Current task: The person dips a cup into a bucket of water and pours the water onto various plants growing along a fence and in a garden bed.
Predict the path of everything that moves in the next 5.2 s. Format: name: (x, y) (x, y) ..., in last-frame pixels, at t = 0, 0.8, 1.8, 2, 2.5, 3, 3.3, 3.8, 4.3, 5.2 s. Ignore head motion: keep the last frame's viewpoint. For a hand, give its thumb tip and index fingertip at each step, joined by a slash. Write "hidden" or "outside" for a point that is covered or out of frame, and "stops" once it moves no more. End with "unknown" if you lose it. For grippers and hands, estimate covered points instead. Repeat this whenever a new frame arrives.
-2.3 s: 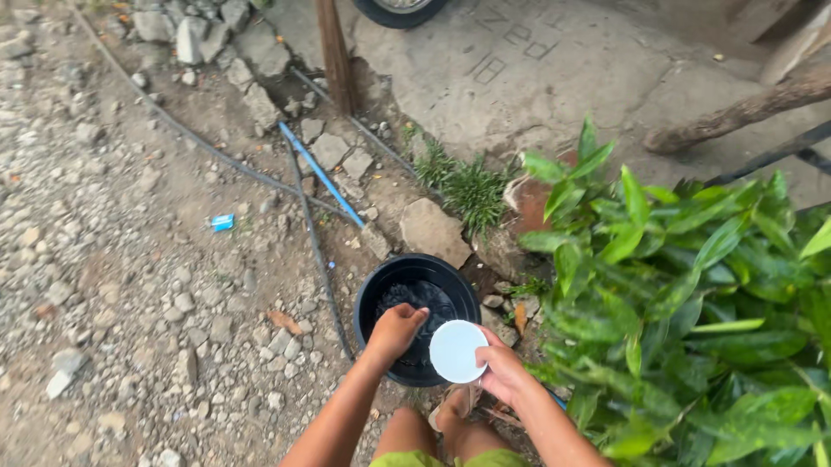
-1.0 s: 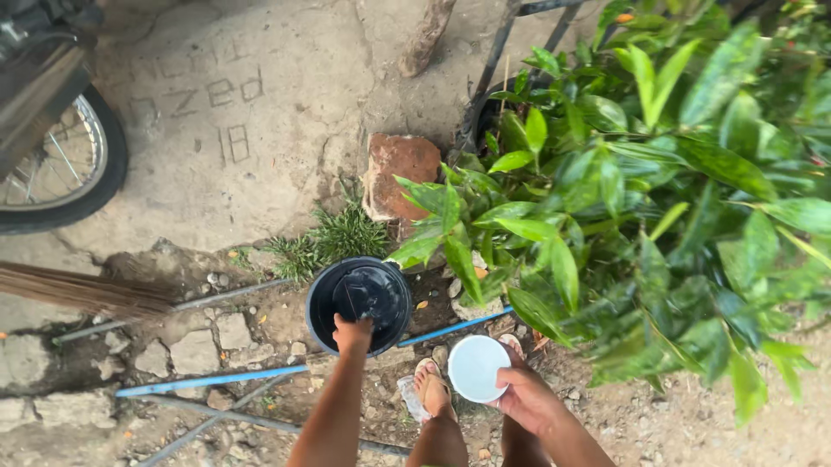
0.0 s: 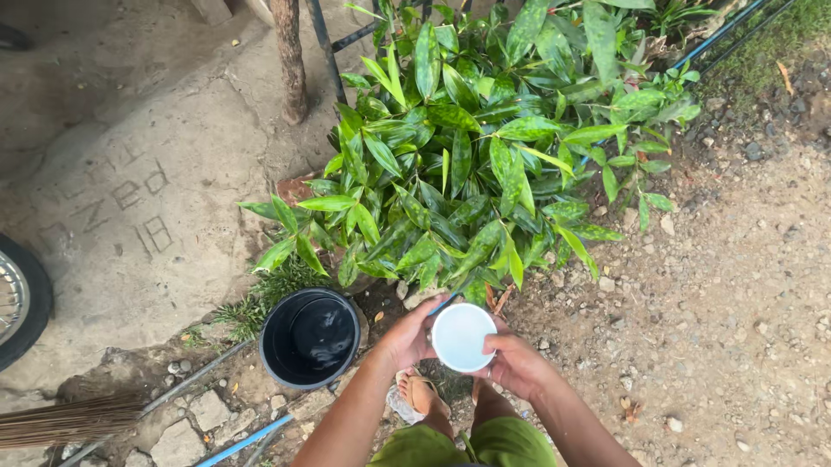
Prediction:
white plastic cup: (464, 337) (487, 274) outside outside outside outside outside (489, 30) outside outside
left hand: (436, 300)/(449, 297) (459, 258)/(476, 236) outside outside outside outside outside outside outside outside
right hand: (483, 343)/(470, 313) (564, 214)/(535, 242) outside/(465, 8) outside outside outside (528, 45)/(522, 62) (486, 105)/(479, 107) (451, 38)/(438, 53) outside

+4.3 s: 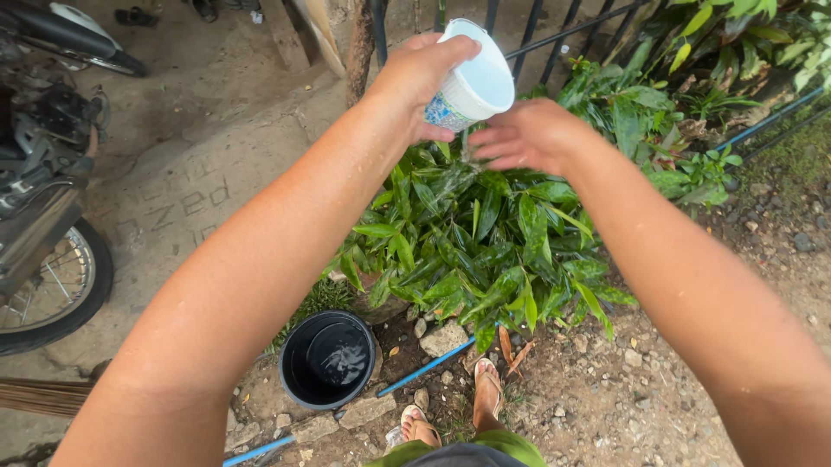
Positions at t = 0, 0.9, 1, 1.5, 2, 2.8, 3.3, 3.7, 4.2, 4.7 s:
white plastic cup: (467, 78) outside outside (602, 39) (693, 7) (598, 126) (451, 154) (311, 246) (331, 344) (350, 365)
left hand: (473, 44)/(450, 36) outside outside (624, 9)/(594, 2) (730, 37)/outside (607, 135)/(603, 78) (425, 126)/(438, 131) (242, 229)/(278, 228) (293, 386)/(295, 390) (311, 414)/(292, 416)
right hand: (495, 109)/(484, 119) (488, 31)/(471, 52) (490, 47)/(488, 49) (581, 108)/(572, 116) (658, 91)/(648, 101) (557, 173)/(545, 186) (502, 157)/(468, 145) (330, 246)/(320, 228) (346, 344)/(340, 326) (354, 360)/(362, 349)

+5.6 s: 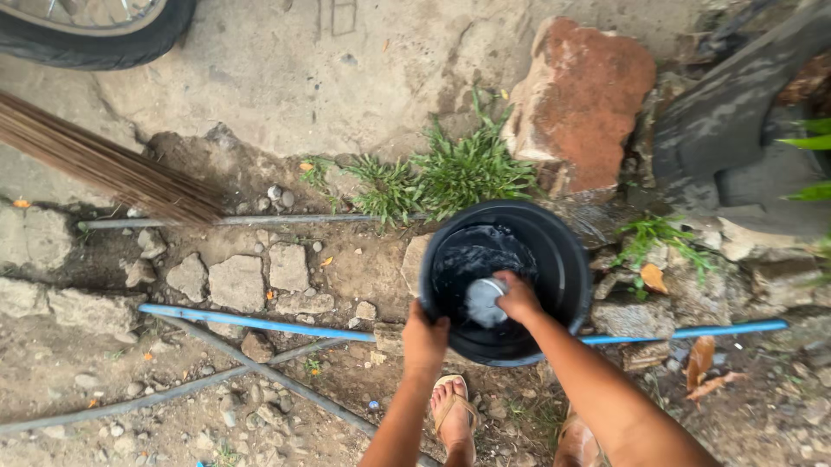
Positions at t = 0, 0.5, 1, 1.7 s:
white plastic cup: (486, 302) (486, 341) outside hidden
left hand: (443, 318)/(428, 306) (453, 339)/(425, 300) outside/(642, 403) unknown
right hand: (498, 299)/(494, 272) (510, 358)/(501, 313) outside/(693, 432) unknown

